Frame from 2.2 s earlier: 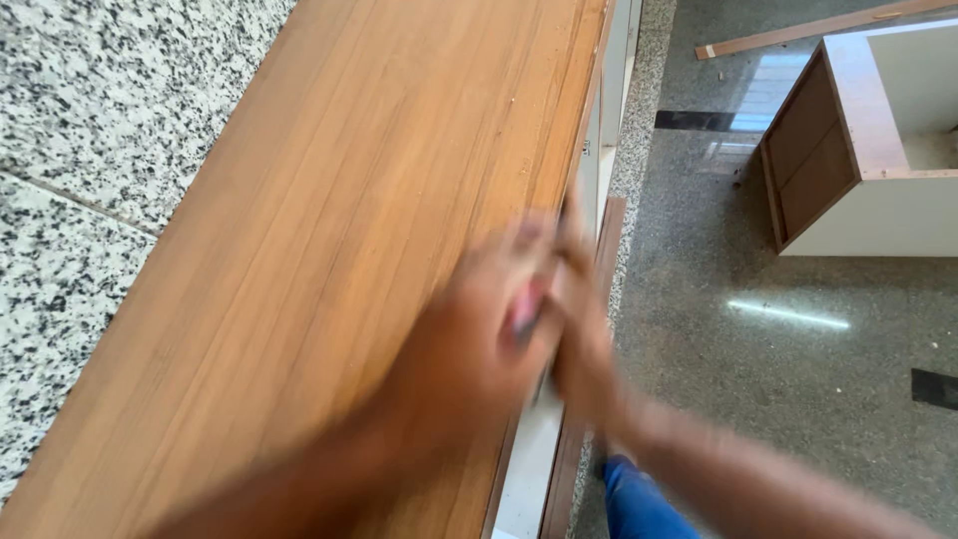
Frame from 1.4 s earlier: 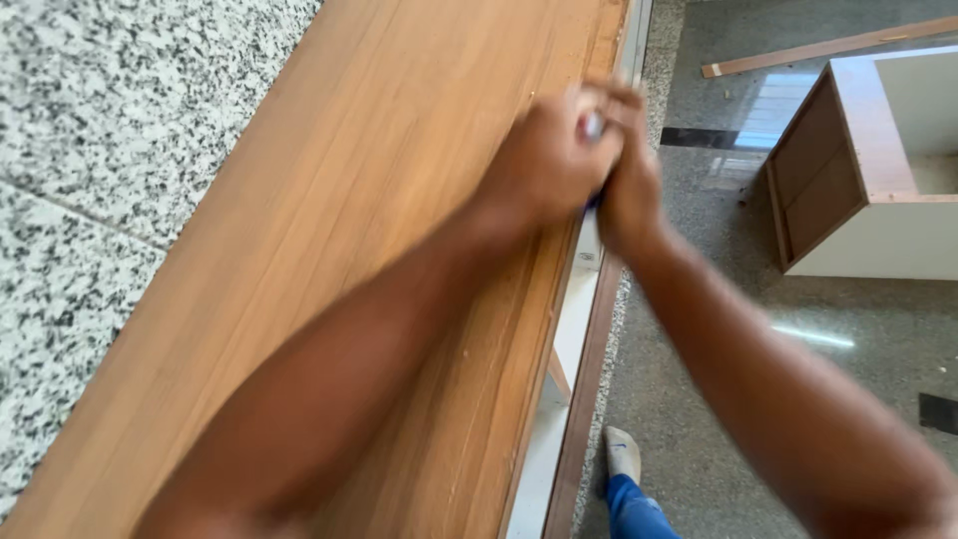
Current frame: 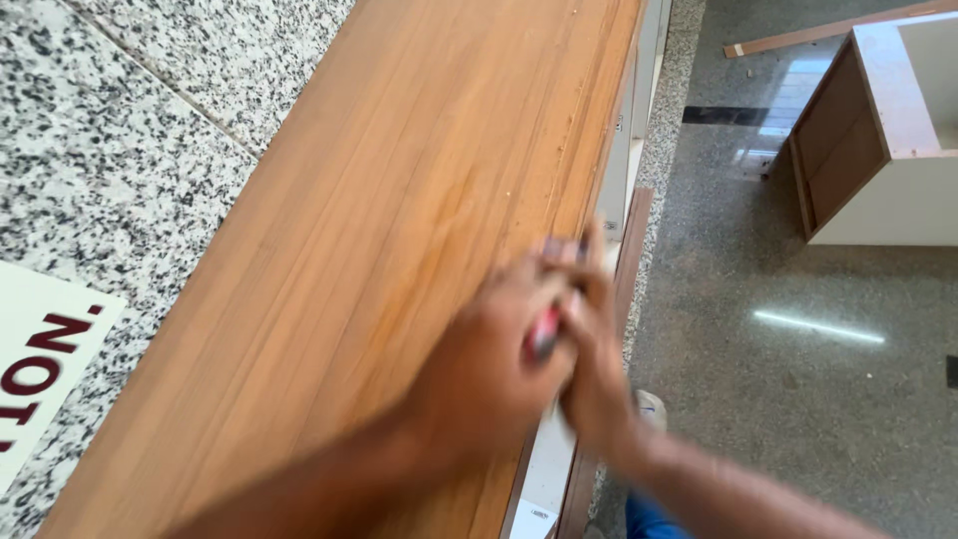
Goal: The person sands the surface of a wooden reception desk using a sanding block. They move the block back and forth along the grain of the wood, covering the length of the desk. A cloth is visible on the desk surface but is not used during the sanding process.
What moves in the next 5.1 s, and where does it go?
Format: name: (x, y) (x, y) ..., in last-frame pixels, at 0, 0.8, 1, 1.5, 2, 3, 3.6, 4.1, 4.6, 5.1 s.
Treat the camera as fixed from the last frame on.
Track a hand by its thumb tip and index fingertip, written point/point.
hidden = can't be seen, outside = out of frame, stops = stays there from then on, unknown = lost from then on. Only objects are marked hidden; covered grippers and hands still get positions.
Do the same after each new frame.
small blue hand plane with red and silver grip: (549, 317) (596, 178) (541, 360) (600, 153) (553, 327) (644, 71) (649, 66) (608, 90) (536, 247) (469, 408)
left hand: (564, 340)/(569, 280) (605, 188)/(602, 175) (554, 362)/(568, 304) (619, 153)/(616, 134) (563, 324)/(574, 261) (665, 25)/(645, 43) (670, 26)/(652, 47) (627, 86)/(612, 105) (545, 239)/(559, 205) (473, 435)/(494, 359)
right hand: (565, 299)/(559, 247) (607, 163)/(587, 138) (563, 340)/(555, 294) (618, 137)/(597, 111) (583, 312)/(561, 274) (606, 295)/(578, 258) (595, 296)/(562, 279) (565, 396)/(538, 359) (545, 470)/(515, 449) (575, 358)/(555, 318)

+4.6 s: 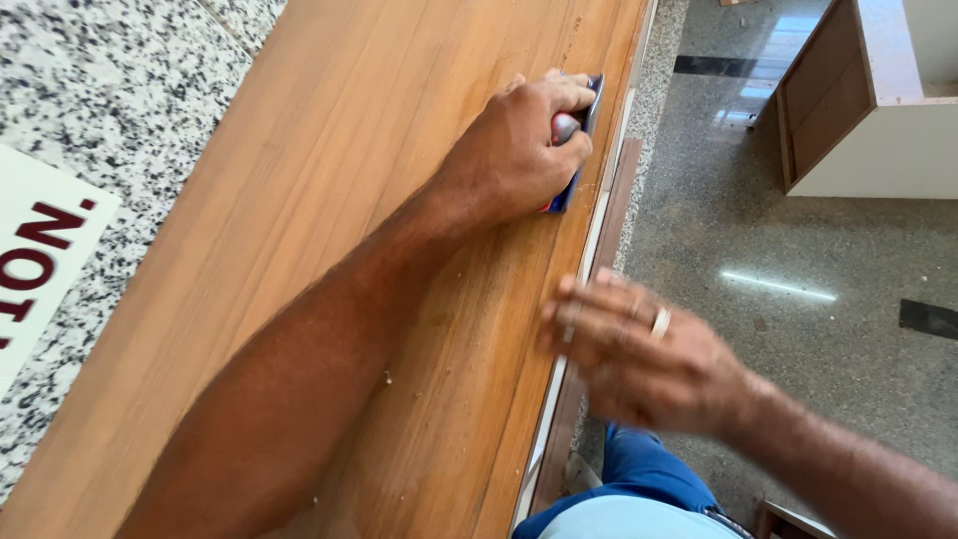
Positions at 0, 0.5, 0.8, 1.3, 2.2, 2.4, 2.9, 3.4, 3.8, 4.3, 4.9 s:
small blue hand plane with red and silver grip: (569, 138) (513, 286) (548, 390) (605, 130) (625, 111) (618, 101) outside outside outside outside outside
left hand: (582, 125)/(596, 92) (519, 310)/(537, 237) (552, 454)/(559, 371) (613, 149)/(604, 140) (651, 100)/(644, 62) (643, 98)/(633, 49) outside outside outside outside outside
right hand: (575, 359)/(547, 339) (604, 254)/(587, 211) (563, 492)/(575, 372) (644, 211)/(629, 89) (682, 93)/(656, 42) (658, 75)/(645, 19) outside outside outside outside outside

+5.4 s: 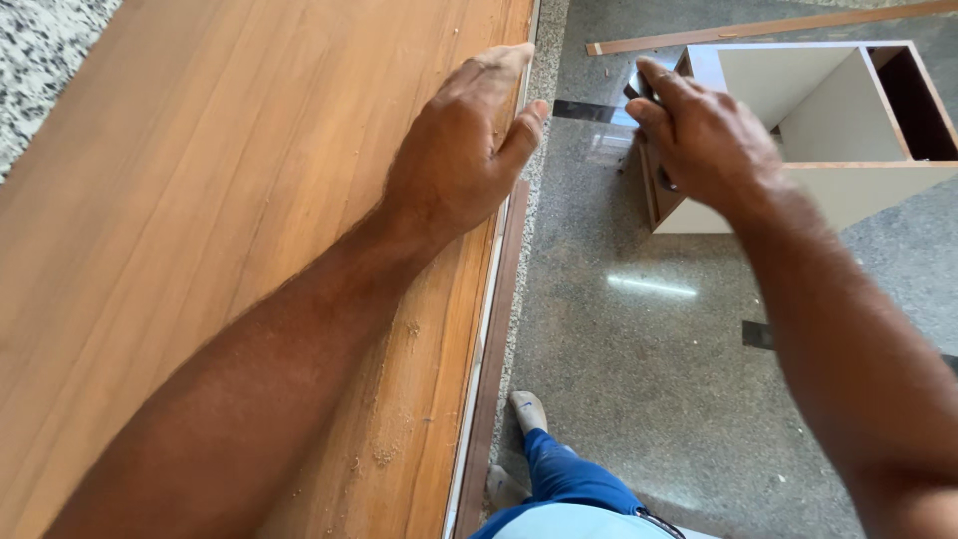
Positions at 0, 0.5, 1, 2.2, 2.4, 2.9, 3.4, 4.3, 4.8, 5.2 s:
small blue hand plane with red and silver grip: (656, 120) (696, 118) (526, 71) (490, 181) (508, 104) outside (507, 119) (484, 198) outside (487, 196)
left hand: (539, 112)/(521, 49) (573, 142)/(564, 84) (550, 73)/(526, 23) (512, 188)/(480, 106) (529, 106)/(503, 35) outside (528, 85)/(528, 55) (499, 174)/(512, 141) outside (506, 171)/(518, 153)
right hand: (637, 106)/(650, 65) (706, 39)/(688, 52) outside/(522, 21) (528, 127)/(533, 97) (540, 63)/(540, 40) outside (539, 71)/(541, 34) (514, 184)/(516, 134) outside (522, 178)/(511, 137)

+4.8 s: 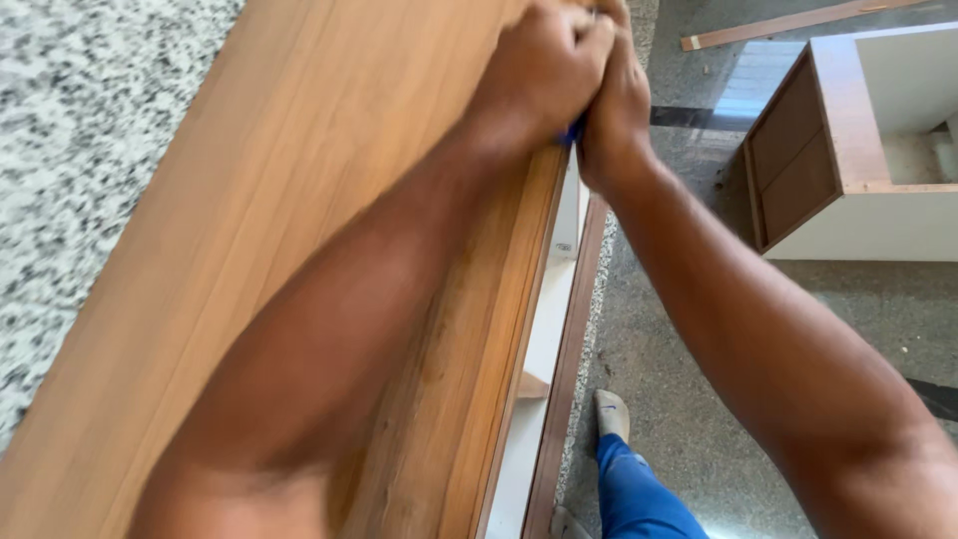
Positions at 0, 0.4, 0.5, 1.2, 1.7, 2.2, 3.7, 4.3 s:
small blue hand plane with red and silver grip: (576, 75) (508, 351) (535, 241) (543, 180) outside (571, 56) outside (516, 260)
left hand: (617, 18)/(605, 41) (524, 342)/(544, 307) (557, 223)/(570, 205) (561, 167)/(568, 147) outside (594, 34)/(586, 55) outside (525, 261)/(534, 223)
right hand: (621, 22)/outside (553, 326)/(551, 250) (581, 216)/(580, 146) (587, 144)/(565, 93) outside (614, 17)/outside outside (545, 251)/(515, 211)

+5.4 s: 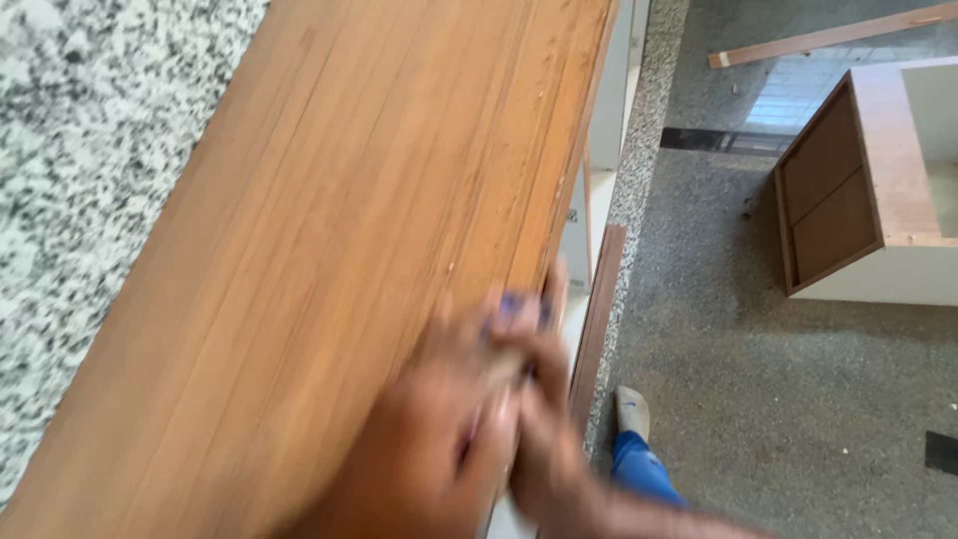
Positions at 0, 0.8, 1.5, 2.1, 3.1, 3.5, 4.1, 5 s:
small blue hand plane with red and silver grip: (494, 392) (467, 446) (486, 436) (589, 85) (583, 135) (502, 387) (557, 214) (585, 65)
left hand: (506, 390)/(522, 353) (479, 433)/(504, 379) (490, 438)/(512, 379) (610, 37)/(607, 62) (608, 68)/(600, 77) (515, 406)/(516, 339) (577, 213)/(581, 173) (607, 44)/(601, 28)
right hand: (521, 387)/(501, 325) (506, 426)/(483, 354) (513, 425)/(494, 352) (624, 107)/(618, 59) (527, 465)/(492, 441) (549, 417)/(565, 302) (592, 180)/(603, 116) (615, 19)/outside

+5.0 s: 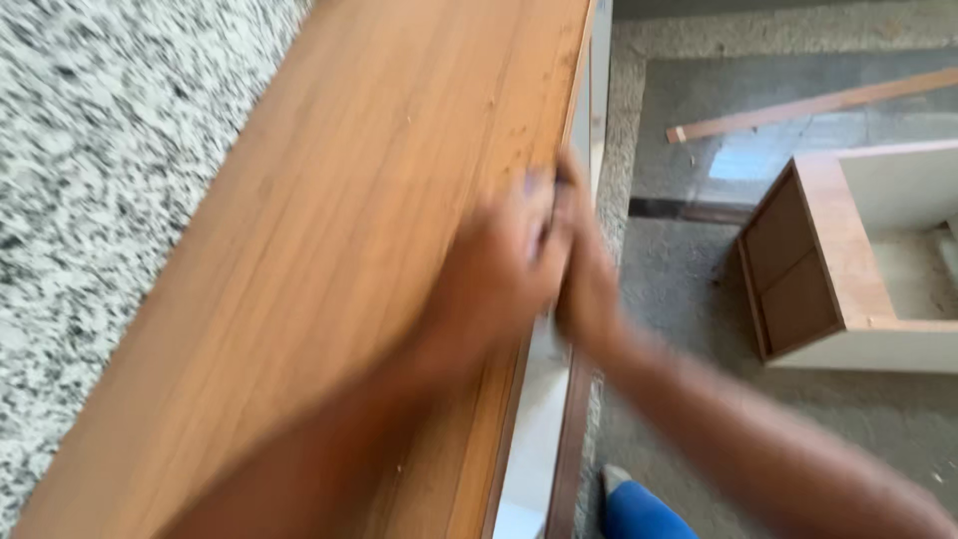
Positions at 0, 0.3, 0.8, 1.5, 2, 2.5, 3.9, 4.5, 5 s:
small blue hand plane with red and silver grip: (545, 232) (512, 341) outside (516, 314) (596, 11) (505, 288) (500, 340) (584, 35) (473, 446)
left hand: (564, 226)/(558, 203) (528, 338)/(537, 283) outside (540, 300)/(548, 249) outside (525, 279)/(531, 249) (528, 325)/(533, 276) outside/(584, 12) (492, 457)/(496, 401)
right hand: (571, 196)/(556, 158) (546, 298)/(549, 231) outside (550, 269)/(547, 207) outside (544, 264)/(525, 219) (531, 315)/(497, 291) outside (506, 420)/(472, 380)

